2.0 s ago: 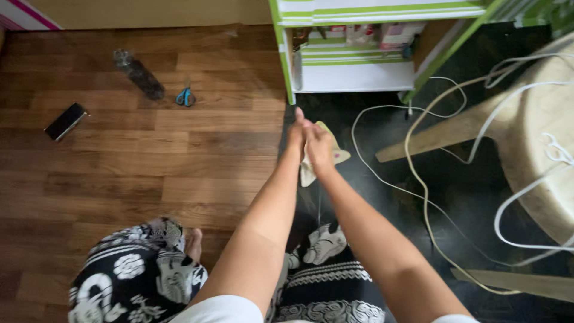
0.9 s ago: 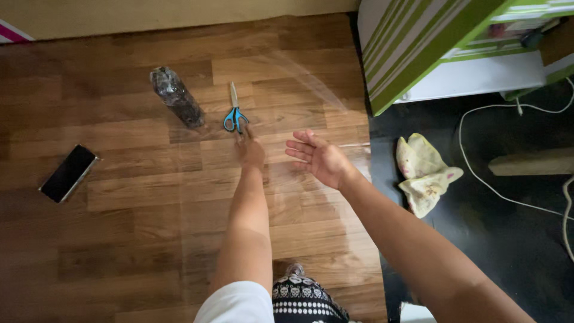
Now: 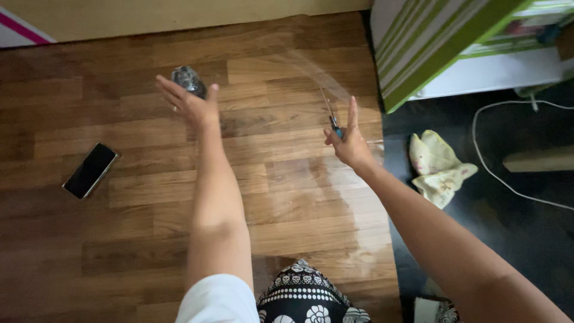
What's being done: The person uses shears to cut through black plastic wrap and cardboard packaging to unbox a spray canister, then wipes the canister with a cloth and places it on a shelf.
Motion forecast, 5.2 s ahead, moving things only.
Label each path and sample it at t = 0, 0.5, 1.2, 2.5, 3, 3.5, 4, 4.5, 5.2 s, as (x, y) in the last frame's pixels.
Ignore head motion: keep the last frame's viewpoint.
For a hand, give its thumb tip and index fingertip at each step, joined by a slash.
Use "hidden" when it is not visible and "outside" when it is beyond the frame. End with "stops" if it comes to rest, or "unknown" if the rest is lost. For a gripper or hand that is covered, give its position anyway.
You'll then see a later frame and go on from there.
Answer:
blue and black scissors: (334, 122) (416, 152) (559, 222) (508, 224) (541, 228) (517, 237) (512, 244) (511, 242) outside
black plastic wrap: (189, 83) (324, 117) (449, 138) (463, 150) (454, 143) (419, 124) (424, 126) (434, 134) (471, 139)
left hand: (214, 85)/(154, 74) (289, 98)/(283, 78) (446, 94)/(448, 115) (437, 118)/(470, 130) (441, 111)/(458, 121) (394, 99)/(418, 99) (398, 96)/(415, 98) (409, 104)/(424, 106) (462, 123)/(464, 124)
right hand: (327, 129)/(351, 102) (393, 146)/(389, 140) (509, 175)/(483, 175) (454, 195)/(456, 184) (467, 211)/(472, 183) (479, 226)/(454, 191) (448, 228)/(435, 217) (449, 221)/(435, 213) (500, 206)/(489, 203)

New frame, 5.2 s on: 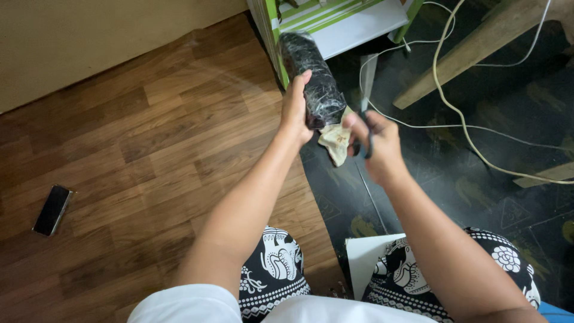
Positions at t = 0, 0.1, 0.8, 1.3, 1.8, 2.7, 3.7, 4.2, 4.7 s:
blue and black scissors: (364, 112) (367, 108) (377, 125) (381, 124) (366, 109) (325, 143) (320, 147) (339, 131) (338, 131)
black plastic wrap: (312, 81) (319, 79) (364, 96) (361, 91) (319, 97) (285, 77) (281, 79) (295, 73) (287, 61)
left hand: (307, 72)/(318, 74) (312, 73)/(321, 74) (356, 109)/(352, 86) (335, 94)/(336, 94) (310, 78)/(337, 91) (272, 65)/(288, 66) (253, 76)/(289, 63) (289, 63)/(305, 63) (284, 55)/(300, 52)
right hand: (344, 123)/(343, 125) (353, 109)/(348, 116) (378, 97)/(365, 106) (376, 98)/(369, 106) (350, 110)/(348, 119) (323, 144)/(314, 162) (328, 146)/(307, 163) (340, 135)/(325, 144) (325, 150)/(330, 145)

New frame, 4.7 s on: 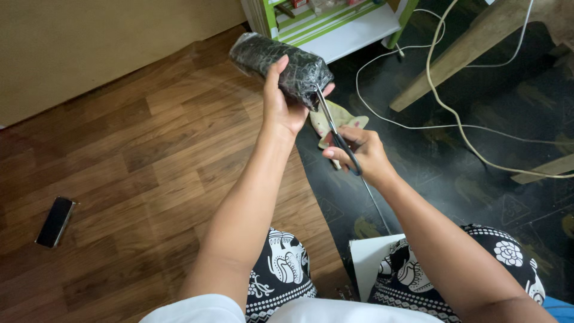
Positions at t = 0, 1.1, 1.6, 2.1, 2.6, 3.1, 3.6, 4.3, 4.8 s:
blue and black scissors: (335, 135) (329, 138) (355, 115) (374, 126) (373, 128) (363, 120) (334, 147) (331, 142) (328, 136)
black plastic wrap: (285, 68) (283, 62) (278, 55) (354, 95) (358, 102) (339, 93) (287, 78) (286, 68) (297, 66)
left hand: (282, 63)/(297, 60) (279, 57)/(296, 57) (268, 57)/(276, 54) (351, 110)/(344, 71) (342, 103)/(349, 99) (330, 74)/(352, 95) (269, 64)/(304, 73) (269, 61)/(306, 71) (287, 61)/(302, 63)
right hand: (324, 153)/(328, 149) (327, 157)/(319, 148) (343, 127)/(342, 127) (362, 102)/(346, 107) (363, 101)/(349, 109) (346, 115)/(339, 118) (351, 136)/(325, 169) (353, 127)/(321, 166) (324, 143)/(323, 155)

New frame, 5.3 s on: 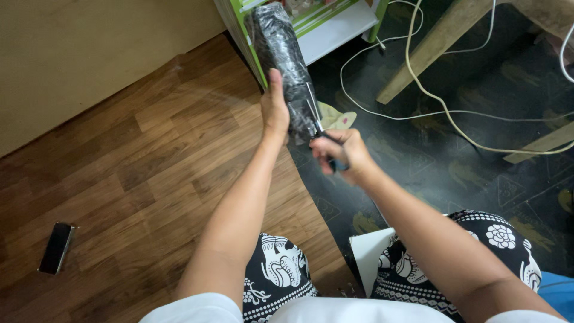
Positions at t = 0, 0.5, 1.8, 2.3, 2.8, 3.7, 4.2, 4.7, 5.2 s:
blue and black scissors: (321, 133) (317, 127) (354, 110) (339, 109) (317, 137) (323, 130) (342, 113) (337, 109) (372, 98)
black plastic wrap: (285, 70) (273, 59) (332, 77) (287, 70) (274, 62) (280, 62) (293, 66) (305, 73) (341, 97)
brown cardboard box: hidden hidden (321, 108) (300, 110) (302, 109) (304, 114) (298, 117) (310, 119) (334, 143)
left hand: (272, 75)/(288, 75) (263, 73)/(274, 74) (298, 82)/(299, 88) (280, 69)/(279, 65) (265, 69)/(259, 58) (275, 72)/(265, 56) (285, 76)/(287, 64) (292, 76)/(299, 69) (335, 97)/(333, 90)
right hand: (312, 142)/(317, 149) (312, 139)/(319, 150) (335, 113)/(330, 105) (326, 118)/(335, 110) (297, 156)/(321, 149) (302, 147)/(331, 129) (329, 118)/(338, 134) (324, 123)/(337, 128) (367, 79)/(349, 83)

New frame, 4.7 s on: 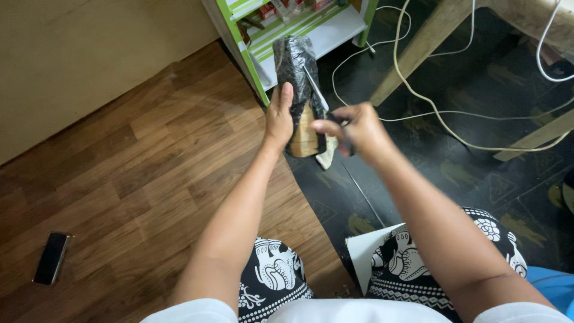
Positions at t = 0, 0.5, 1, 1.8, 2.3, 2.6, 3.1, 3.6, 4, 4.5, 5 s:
blue and black scissors: (329, 115) (363, 104) (364, 99) (355, 101) (362, 94) (327, 137) (318, 131) (316, 130) (314, 129) (323, 121) (317, 129)
black plastic wrap: (298, 83) (334, 104) (337, 105) (331, 107) (303, 98) (270, 89) (271, 83) (270, 86) (279, 91) (275, 91) (294, 96)
brown cardboard box: (304, 126) (328, 148) (327, 158) (317, 132) (313, 131) (292, 114) (294, 107) (291, 109) (296, 113) (293, 118) (305, 120)
left hand: (285, 85)/(293, 78) (328, 103)/(325, 98) (347, 131)/(315, 85) (291, 88)/(306, 96) (303, 107)/(297, 95) (274, 95)/(272, 86) (243, 82)/(266, 71) (239, 82)/(258, 70) (247, 90)/(262, 82) (261, 83)/(275, 81) (277, 89)/(291, 94)
right hand: (318, 128)/(330, 134) (357, 86)/(340, 90) (351, 84)/(344, 81) (342, 103)/(334, 91) (340, 109)/(361, 80) (309, 155)/(326, 131) (300, 155)/(323, 126) (299, 153)/(323, 123) (294, 154)/(318, 121) (313, 145)/(328, 144) (291, 148)/(314, 126)

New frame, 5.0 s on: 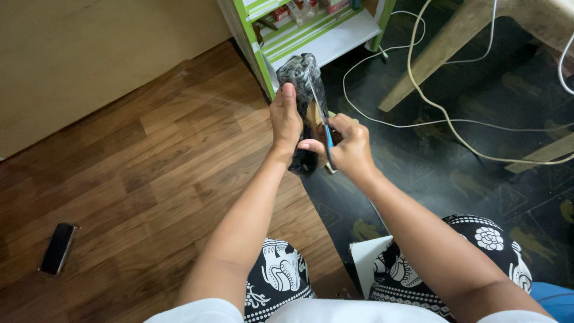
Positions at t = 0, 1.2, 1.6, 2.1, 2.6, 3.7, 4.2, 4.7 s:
blue and black scissors: (326, 128) (352, 106) (349, 112) (344, 116) (334, 125) (371, 115) (392, 104) (370, 119)
black plastic wrap: (303, 94) (332, 97) (321, 112) (320, 112) (297, 154) (318, 124) (339, 94) (363, 92)
brown cardboard box: (313, 118) (326, 129) (324, 132) (319, 139) (316, 147) (349, 121) (363, 104) (387, 96)
left hand: (286, 86)/(300, 92) (323, 91)/(309, 65) (293, 82)/(294, 89) (300, 80)/(306, 73) (293, 79)/(298, 86) (317, 90)/(316, 92) (322, 127)/(330, 121) (352, 116)/(322, 94)
right hand: (299, 147)/(323, 125) (321, 117)/(340, 90) (321, 122)/(332, 105) (321, 125)/(322, 107) (307, 148)/(328, 95) (352, 119)/(346, 97) (375, 107)/(366, 80) (352, 105)/(354, 94)

